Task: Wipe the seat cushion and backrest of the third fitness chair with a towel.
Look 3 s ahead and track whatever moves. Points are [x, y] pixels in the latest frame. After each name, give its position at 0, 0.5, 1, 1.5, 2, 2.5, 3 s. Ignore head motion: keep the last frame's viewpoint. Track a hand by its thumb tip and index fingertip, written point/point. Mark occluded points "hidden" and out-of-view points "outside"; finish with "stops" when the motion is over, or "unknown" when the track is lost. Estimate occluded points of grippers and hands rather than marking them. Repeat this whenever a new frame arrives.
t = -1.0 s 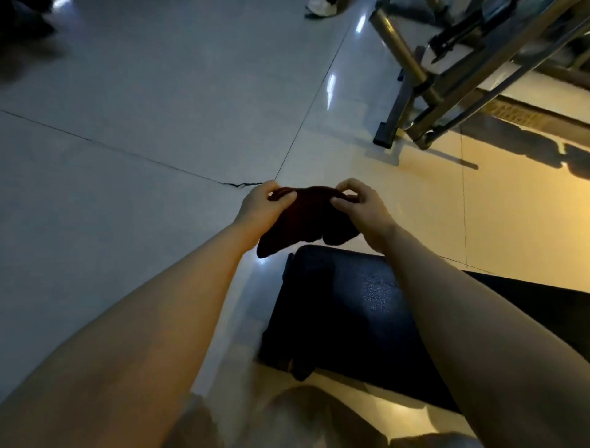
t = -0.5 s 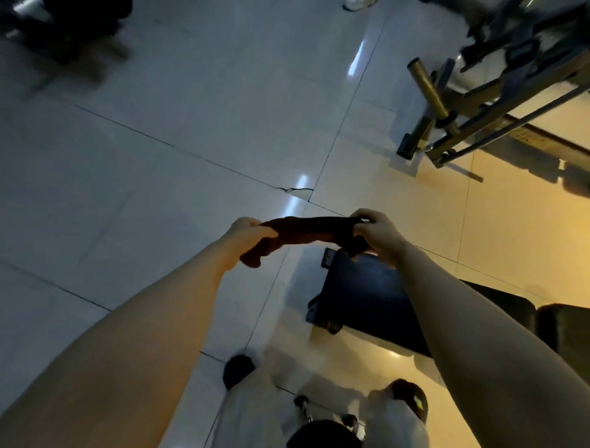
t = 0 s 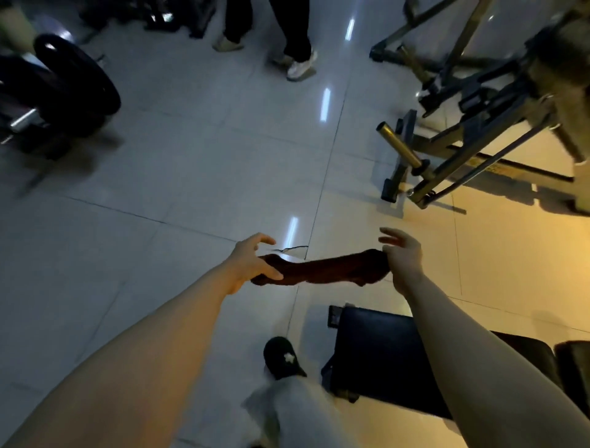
dark red towel: [321, 270] [364, 125] [398, 77] [430, 67] [428, 73] [396, 126] [391, 133]
left hand: [280, 281]/[277, 247] [332, 108]/[333, 111] [407, 58]/[403, 68] [446, 55]/[445, 63] [426, 65]/[428, 69] [386, 119]/[395, 128] [384, 124]/[391, 130]
right hand: [386, 253]/[378, 231] [397, 130]/[397, 128] [412, 67]/[408, 67] [442, 68]/[446, 60] [436, 79]/[437, 73] [386, 135]/[393, 135] [378, 136]/[392, 138]

